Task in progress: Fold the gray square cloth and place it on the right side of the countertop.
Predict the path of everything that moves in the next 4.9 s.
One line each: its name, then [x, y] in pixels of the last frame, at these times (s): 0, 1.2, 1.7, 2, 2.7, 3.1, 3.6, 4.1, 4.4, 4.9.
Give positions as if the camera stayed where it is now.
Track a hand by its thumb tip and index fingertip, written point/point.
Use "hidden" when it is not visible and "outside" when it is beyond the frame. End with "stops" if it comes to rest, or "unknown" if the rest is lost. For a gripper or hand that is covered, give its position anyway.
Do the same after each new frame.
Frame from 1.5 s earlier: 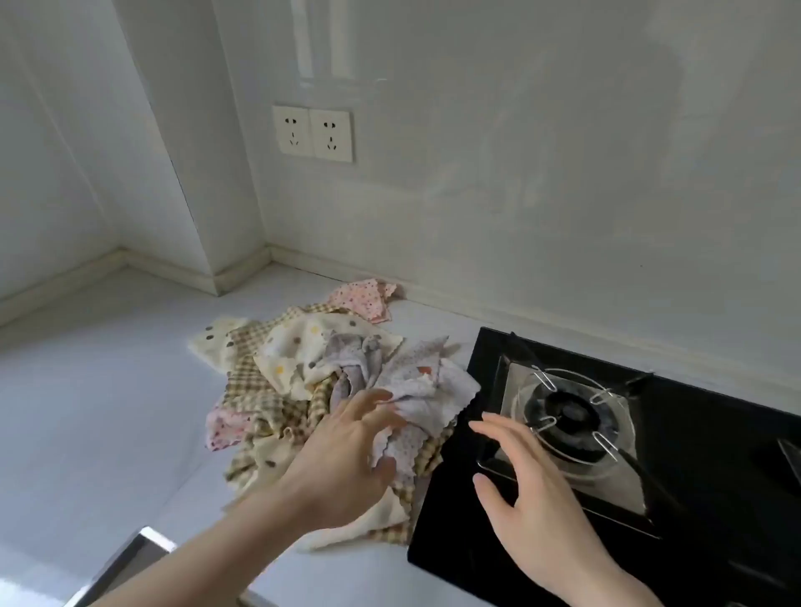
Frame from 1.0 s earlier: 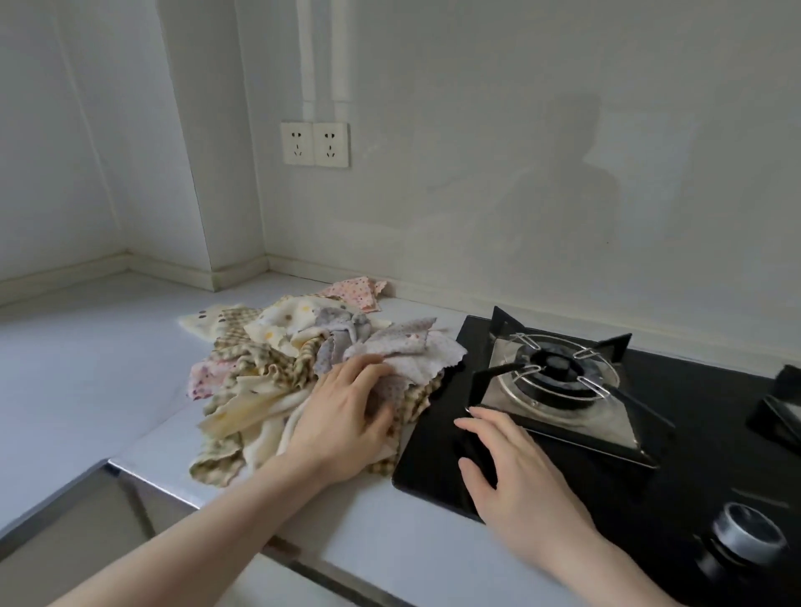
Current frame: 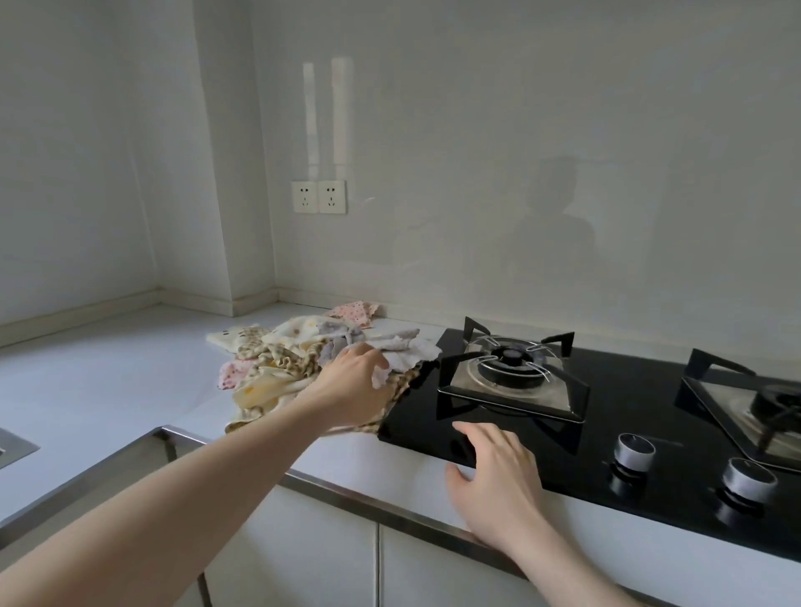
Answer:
gray dotted square cloth: [398, 349] [397, 321] [426, 356] [454, 411] [509, 404] [536, 409] [512, 332] [516, 475] [509, 450] [506, 456]
left hand: [386, 385]/[388, 367] [389, 269]/[394, 266] [447, 271]/[445, 259] [489, 281]/[485, 262] [450, 326]/[457, 332] [462, 374]/[456, 376] [446, 266]/[454, 267] [445, 472]/[398, 476] [431, 414]/[405, 427] [437, 410]/[421, 407]
right hand: [452, 455]/[454, 416] [454, 458]/[457, 418] [457, 400]/[476, 376] [513, 388]/[518, 401] [595, 318]/[621, 352] [583, 307]/[630, 329] [638, 282]/[627, 284] [625, 485]/[632, 496] [598, 428]/[602, 422] [579, 416]/[574, 404]

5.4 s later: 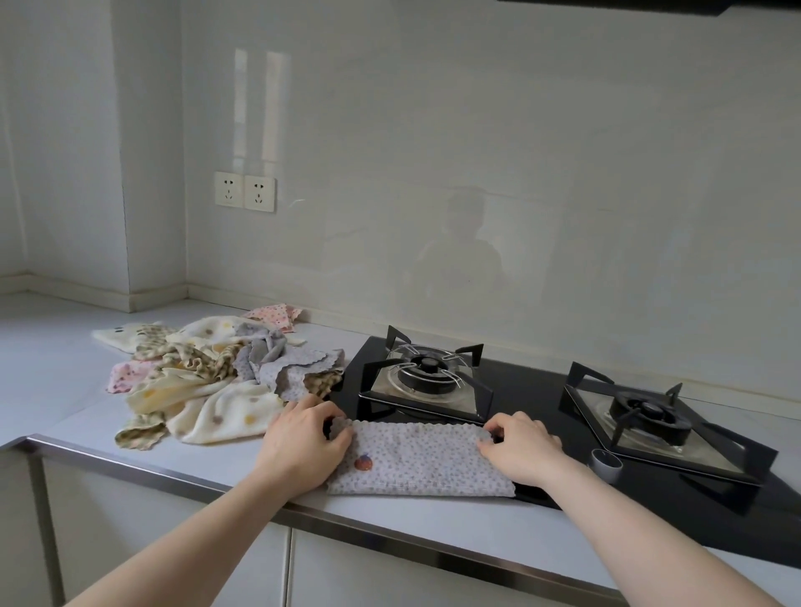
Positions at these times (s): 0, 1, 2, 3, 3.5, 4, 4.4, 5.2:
gray dotted square cloth: [418, 459] [374, 457] [376, 459] [366, 438] [363, 439] [359, 431] [382, 402] outside
left hand: [352, 421]/[347, 415] [328, 404]/[340, 416] [349, 433]/[345, 428] [328, 425]/[335, 433] [349, 421]/[338, 410] [343, 425]/[340, 405] [358, 402]/[356, 377] outside/[788, 284]
right hand: [481, 437]/[480, 433] [383, 407]/[382, 409] [392, 444]/[390, 433] [407, 441]/[397, 446] [393, 433]/[389, 421] [386, 444]/[392, 432] [415, 416]/[415, 390] outside

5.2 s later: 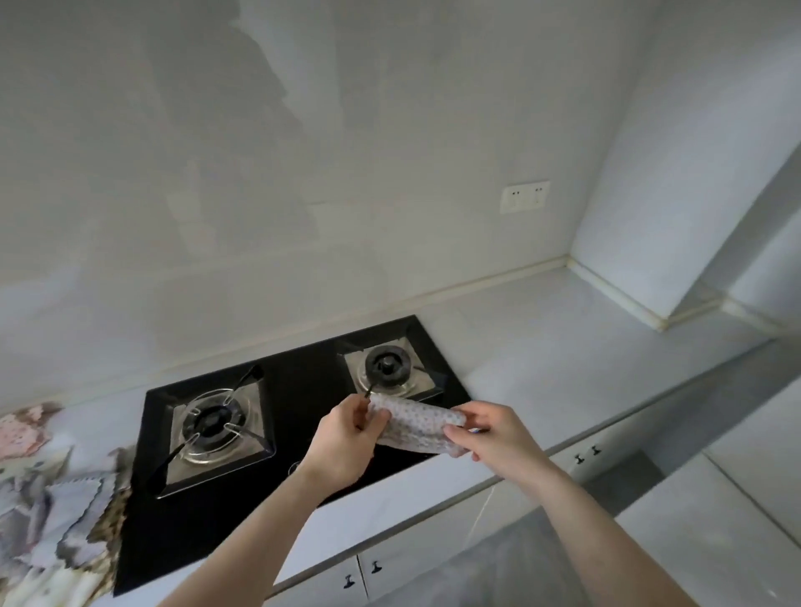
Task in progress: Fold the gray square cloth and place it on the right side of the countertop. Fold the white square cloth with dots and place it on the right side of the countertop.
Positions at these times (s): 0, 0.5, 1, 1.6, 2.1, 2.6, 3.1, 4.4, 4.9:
gray dotted square cloth: [417, 426] [522, 327] [572, 330] [598, 282] [591, 293] [582, 279] [572, 274] hidden hidden
left hand: [386, 408]/[378, 419] [492, 323]/[487, 321] [501, 323]/[500, 321] [519, 291]/[515, 291] [522, 305]/[516, 306] [517, 294]/[514, 294] [510, 301]/[506, 302] [326, 539]/[314, 521] outside
right hand: [446, 428]/[445, 418] [550, 336]/[544, 331] [583, 345]/[584, 343] [598, 292]/[604, 287] [604, 300]/[604, 298] [590, 290]/[584, 292] [580, 284]/[576, 284] [376, 451]/[342, 418] [210, 516]/[172, 492]

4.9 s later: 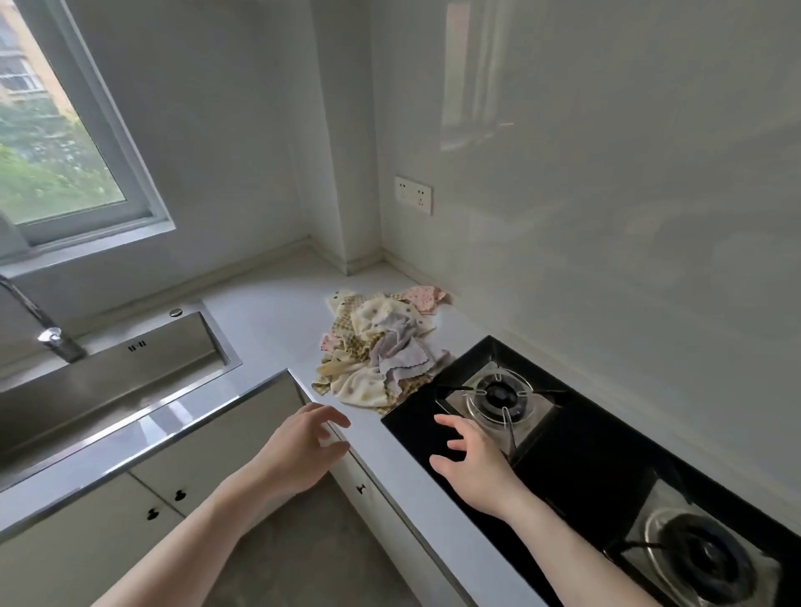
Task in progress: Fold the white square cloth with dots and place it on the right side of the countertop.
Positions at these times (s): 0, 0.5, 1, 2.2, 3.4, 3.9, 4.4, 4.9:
pale dotted square cloth: [407, 359] [407, 359] [407, 359] [392, 375] [384, 469] [380, 462] [382, 467] [416, 480]
left hand: [347, 444]/[353, 428] [358, 376]/[365, 368] [386, 373]/[391, 371] [368, 380]/[382, 377] [358, 423]/[369, 427] [359, 416]/[372, 420] [351, 414]/[384, 418] [390, 419]/[388, 424]
right hand: [435, 454]/[436, 413] [418, 403]/[423, 376] [419, 394]/[424, 371] [394, 462]/[400, 443] [388, 504]/[374, 465] [377, 493]/[386, 458] [390, 466]/[392, 475] [446, 470]/[441, 484]

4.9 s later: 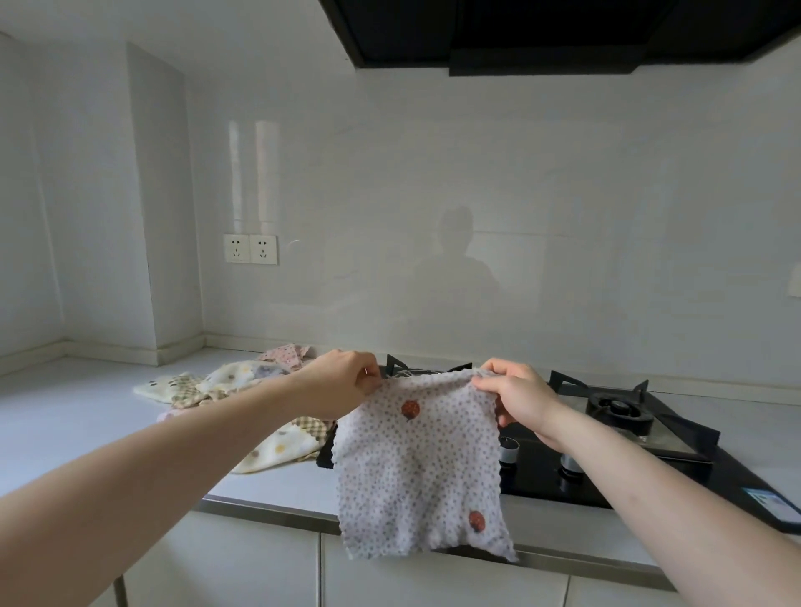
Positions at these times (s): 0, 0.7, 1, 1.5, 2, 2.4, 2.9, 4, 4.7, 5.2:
pale dotted square cloth: [421, 466] [413, 449] [413, 466] [417, 475] [416, 476] [418, 475] [415, 461] [386, 465] [375, 459] [384, 462]
left hand: [376, 377]/[374, 386] [374, 371]/[384, 372] [372, 406]/[379, 409] [367, 473]/[367, 475] [361, 442]/[357, 438] [366, 453]/[353, 427] [354, 445]/[357, 439] [367, 453]/[347, 414] [345, 439]/[354, 432] [356, 446]/[364, 445]
right hand: [471, 380]/[477, 391] [485, 400]/[480, 398] [484, 436]/[478, 435] [483, 498]/[475, 496] [472, 467]/[470, 445] [462, 466]/[474, 441] [455, 420]/[458, 416] [399, 439]/[418, 424] [401, 441]/[394, 431] [414, 461]/[399, 444]

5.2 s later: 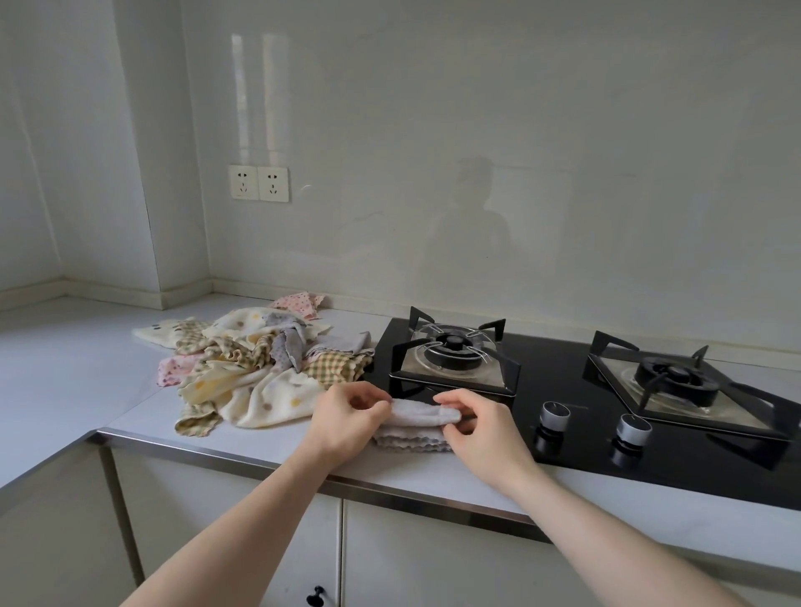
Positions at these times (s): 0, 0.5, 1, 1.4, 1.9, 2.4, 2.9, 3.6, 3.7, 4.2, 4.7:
pale dotted square cloth: [414, 423] [410, 425] [417, 422] [427, 422] [492, 328] [742, 236] outside outside outside outside outside
left hand: [383, 405]/[393, 404] [395, 406]/[376, 405] [398, 404]/[389, 407] [399, 409]/[397, 404] [453, 322]/[442, 324] [686, 200]/[672, 214] outside outside outside outside outside
right hand: [450, 424]/[434, 405] [437, 433]/[439, 445] [434, 425]/[441, 389] [440, 440]/[446, 418] [522, 330]/[517, 326] [790, 243]/[781, 259] outside outside outside outside outside

